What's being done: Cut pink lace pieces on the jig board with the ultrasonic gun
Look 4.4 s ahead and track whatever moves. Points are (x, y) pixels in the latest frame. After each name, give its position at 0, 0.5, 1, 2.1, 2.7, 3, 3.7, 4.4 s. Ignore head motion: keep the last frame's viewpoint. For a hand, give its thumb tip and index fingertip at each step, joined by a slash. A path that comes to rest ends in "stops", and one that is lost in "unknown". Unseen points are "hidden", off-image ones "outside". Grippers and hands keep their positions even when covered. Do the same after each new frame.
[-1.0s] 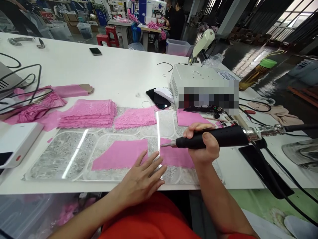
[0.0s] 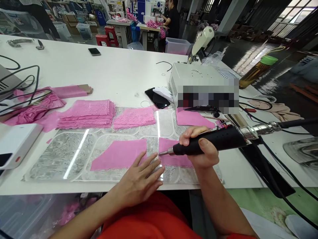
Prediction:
black ultrasonic gun: (221, 139) (268, 141) (271, 146) (253, 142) (255, 143) (236, 140) (284, 150) (290, 159)
left hand: (159, 180)/(165, 170) (163, 164)/(167, 154) (164, 157)/(167, 148) (164, 158)/(166, 149) (165, 159)/(166, 150) (166, 160)/(165, 150) (167, 165)/(172, 156) (187, 181)/(194, 170)
right hand: (199, 140)/(193, 138) (246, 133)/(237, 129) (248, 138)/(240, 134) (231, 135)/(225, 132) (233, 135)/(227, 132) (216, 134)/(212, 130) (256, 140)/(247, 135) (261, 149)/(252, 144)

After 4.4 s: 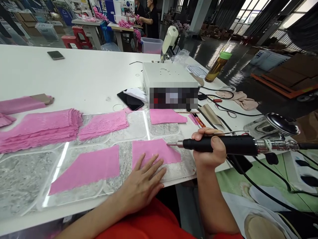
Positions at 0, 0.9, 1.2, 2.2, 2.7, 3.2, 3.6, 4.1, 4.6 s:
black ultrasonic gun: (233, 145) (249, 152) (246, 152) (268, 163) (226, 185) (149, 224) stops
layered pink lace piece: (154, 152) (154, 152) (154, 152) (154, 152) (154, 152) (126, 152) (101, 165) (92, 171) (92, 172)
left hand: (161, 182)/(167, 169) (161, 181)/(168, 169) (160, 181)/(167, 170) (162, 183)/(168, 172) (181, 168)/(181, 170) (104, 145)/(106, 147) (61, 175)/(64, 176) (46, 195)/(54, 193) (49, 193)/(56, 192)
right hand: (213, 139)/(207, 135) (225, 147)/(219, 141) (221, 145)/(217, 142) (243, 154)/(236, 147) unknown

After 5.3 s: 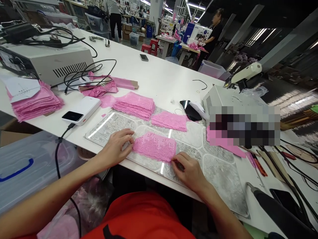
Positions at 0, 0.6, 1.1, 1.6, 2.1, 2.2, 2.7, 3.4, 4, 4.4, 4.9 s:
layered pink lace piece: (155, 147) (156, 148) (157, 151) (156, 151) (151, 110) (147, 91) (135, 99) stops
layered pink lace piece: hidden hidden hidden hidden (150, 110) (146, 92) hidden hidden hidden hidden hidden
thin pink lace piece: hidden hidden hidden hidden hidden hidden hidden (167, 118) (167, 118) (146, 144) (146, 144)
left hand: (131, 143)/(132, 146) (131, 145)/(133, 147) (130, 149)/(132, 151) (129, 154)/(134, 152) (130, 95)/(129, 99) (125, 82)/(126, 86) (123, 98)/(124, 99) (161, 116)/(157, 115) (149, 116)/(148, 121) (142, 122)/(143, 126) (152, 118)/(150, 120)
right hand: (174, 161)/(171, 162) (176, 162)/(173, 165) (177, 165)/(174, 167) (175, 167)/(172, 167) (170, 104)/(171, 108) (166, 90)/(166, 94) (162, 112)/(161, 112) (171, 125)/(175, 120) (180, 130)/(177, 130) (168, 132)/(165, 132) (165, 124)/(163, 125)

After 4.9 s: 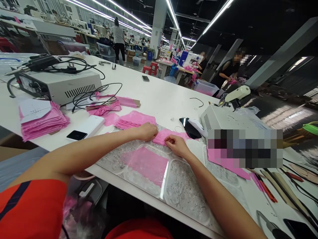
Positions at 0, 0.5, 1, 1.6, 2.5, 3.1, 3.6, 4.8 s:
thin pink lace piece: (168, 135) (168, 135) (170, 136) (180, 135) (214, 190) (212, 193) stops
plain pink mesh piece: hidden hidden hidden hidden (233, 159) (232, 158) (228, 156) (223, 193)
left hand: (154, 136)/(152, 138) (154, 134)/(152, 138) (155, 135)/(155, 136) (180, 140)/(170, 138) (193, 171)/(195, 175) (215, 155)/(213, 151) (220, 152)/(215, 149) (206, 191)/(203, 191)
right hand: (167, 143)/(165, 143) (167, 141)/(164, 141) (160, 136)/(160, 139) (179, 125)/(179, 128) (236, 196)/(237, 202) (246, 172)/(241, 174) (228, 162)/(226, 159) (237, 216)/(231, 208)

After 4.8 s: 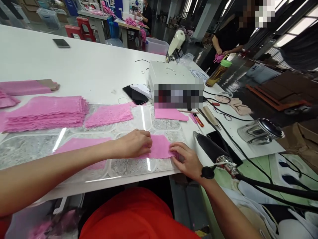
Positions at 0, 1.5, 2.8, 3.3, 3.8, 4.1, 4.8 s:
plain pink mesh piece: (157, 145) (155, 144) (145, 141) (145, 144) (144, 144) (141, 144) (77, 161)
left hand: (149, 151)/(148, 152) (168, 151)/(168, 156) (142, 131)/(135, 132) (145, 134)/(137, 135) (145, 135)/(138, 138) (141, 131)/(133, 134) (63, 146)/(56, 151)
right hand: (174, 155)/(169, 153) (173, 155)/(170, 149) (159, 136)/(155, 130) (153, 134)/(153, 135) (179, 149)/(178, 147) (171, 149)/(171, 147) (109, 152)/(107, 155)

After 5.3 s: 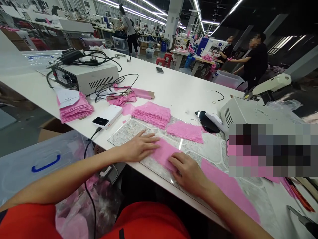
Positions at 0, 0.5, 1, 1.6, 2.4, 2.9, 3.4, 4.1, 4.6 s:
black ultrasonic gun: (309, 226) (309, 226) (309, 226) (309, 226) (309, 226) (309, 226) outside hidden hidden
plain pink mesh piece: (163, 153) (165, 155) (178, 148) stops
left hand: (151, 153)/(160, 148) (144, 152)/(151, 150) (167, 158)/(181, 157) (203, 172)/(217, 173) (239, 212)/(253, 209) (242, 215)/(256, 211) (238, 213)/(256, 212) unknown
right hand: (175, 168)/(168, 164) (181, 171)/(175, 163) (267, 209)/(258, 201) (278, 228)/(264, 212) (279, 235)/(267, 218) (280, 238)/(267, 220) (311, 237)/outside outside outside

